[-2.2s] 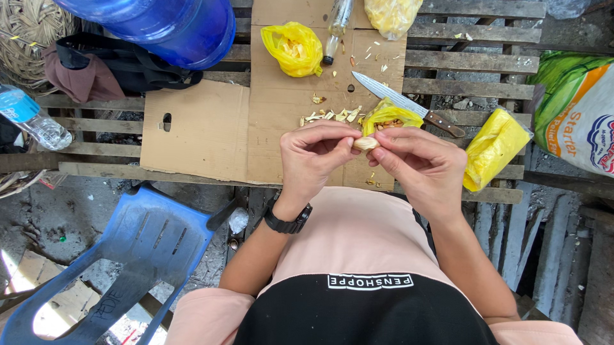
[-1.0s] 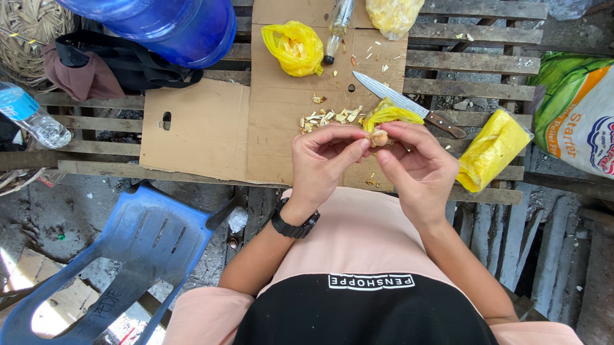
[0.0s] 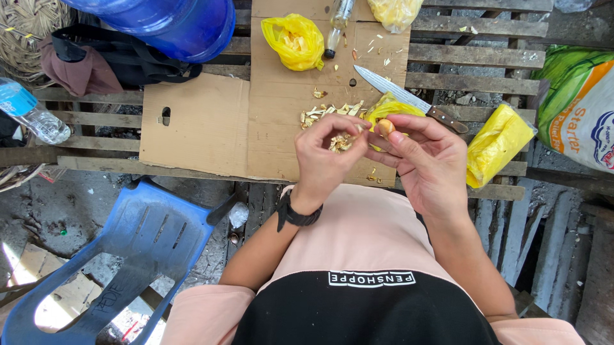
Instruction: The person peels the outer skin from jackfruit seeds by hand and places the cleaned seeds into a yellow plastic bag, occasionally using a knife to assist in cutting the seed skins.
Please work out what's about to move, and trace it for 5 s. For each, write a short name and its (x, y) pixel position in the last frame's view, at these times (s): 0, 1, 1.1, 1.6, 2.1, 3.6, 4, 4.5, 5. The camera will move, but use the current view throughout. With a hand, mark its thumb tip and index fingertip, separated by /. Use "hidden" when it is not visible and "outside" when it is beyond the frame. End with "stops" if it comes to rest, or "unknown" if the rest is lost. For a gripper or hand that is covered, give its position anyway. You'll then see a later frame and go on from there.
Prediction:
jackfruit seed: hidden hidden hidden hidden (317, 122) (376, 140) (375, 136) stops
left hand: (366, 134)/(357, 133) (329, 148)/(324, 150) (327, 154)/(322, 152) (323, 157)/(313, 156) (308, 128)/(304, 114) (365, 141)/(372, 131) (361, 136)/(366, 125) (363, 135)/(366, 125) (358, 136)/(356, 127)
right hand: (400, 131)/(395, 115) (363, 129)/(361, 126) (345, 129)/(341, 125) (305, 126)/(301, 122) (322, 127)/(323, 120) (380, 146)/(387, 139) (383, 145)/(385, 133) (377, 144)/(377, 125) (389, 137)/(387, 123)

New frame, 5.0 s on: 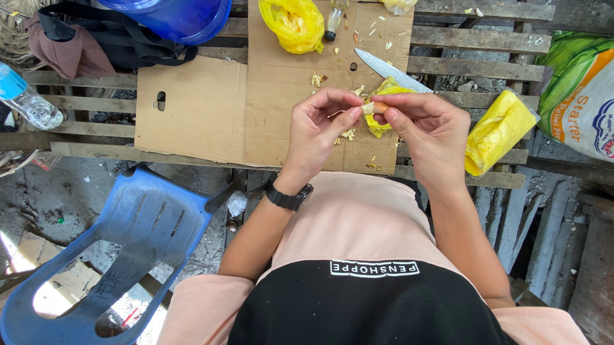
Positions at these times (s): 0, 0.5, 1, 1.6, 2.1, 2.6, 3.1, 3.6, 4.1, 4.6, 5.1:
jackfruit seed: (377, 108) (378, 116) (392, 107) hidden hidden hidden hidden hidden hidden hidden hidden
jackfruit seed: hidden hidden hidden hidden hidden (321, 119) (382, 120) (390, 131) (390, 129) (385, 139) (384, 139)
left hand: (357, 111)/(356, 102) (361, 113)/(355, 105) (333, 122)/(329, 121) (318, 131)/(310, 119) (312, 145)/(307, 137) (316, 125)/(311, 116) (366, 126)/(370, 111) (379, 138)/(383, 124) (376, 135)/(380, 120) (368, 139)/(374, 129) (371, 138)/(374, 125)
right hand: (389, 111)/(386, 97) (382, 121)/(389, 107) (393, 107)/(395, 103) (365, 114)/(362, 110) (322, 113)/(319, 107) (327, 122)/(334, 118) (397, 127)/(392, 111) (401, 136)/(404, 130) (400, 142)/(402, 123) (402, 144)/(400, 129) (388, 151)/(393, 126)

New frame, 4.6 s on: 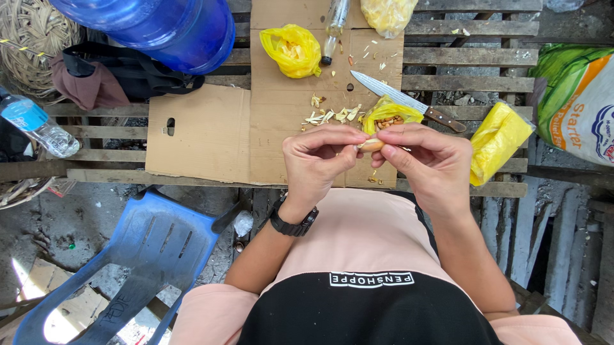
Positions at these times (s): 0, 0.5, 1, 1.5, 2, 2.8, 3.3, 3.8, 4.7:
jackfruit seed: (370, 145) (369, 144) (393, 130) (379, 131) (377, 137) hidden hidden hidden hidden
jackfruit seed: hidden hidden hidden hidden hidden hidden hidden (327, 129) (370, 143)
left hand: (355, 146)/(360, 136) (357, 145)/(359, 133) (360, 147)/(361, 137) (371, 141)/(371, 122) (370, 139)/(371, 127) (321, 147)/(318, 142) (313, 160)/(308, 155) (311, 147)/(308, 142) (357, 148)/(366, 137)
right hand: (386, 149)/(383, 135) (373, 156)/(376, 132) (402, 129)/(395, 118) (383, 138)/(387, 121) (376, 141)/(382, 125) (382, 132)/(381, 125) (327, 140)/(319, 137) (327, 133)/(333, 128) (374, 150)/(377, 144)

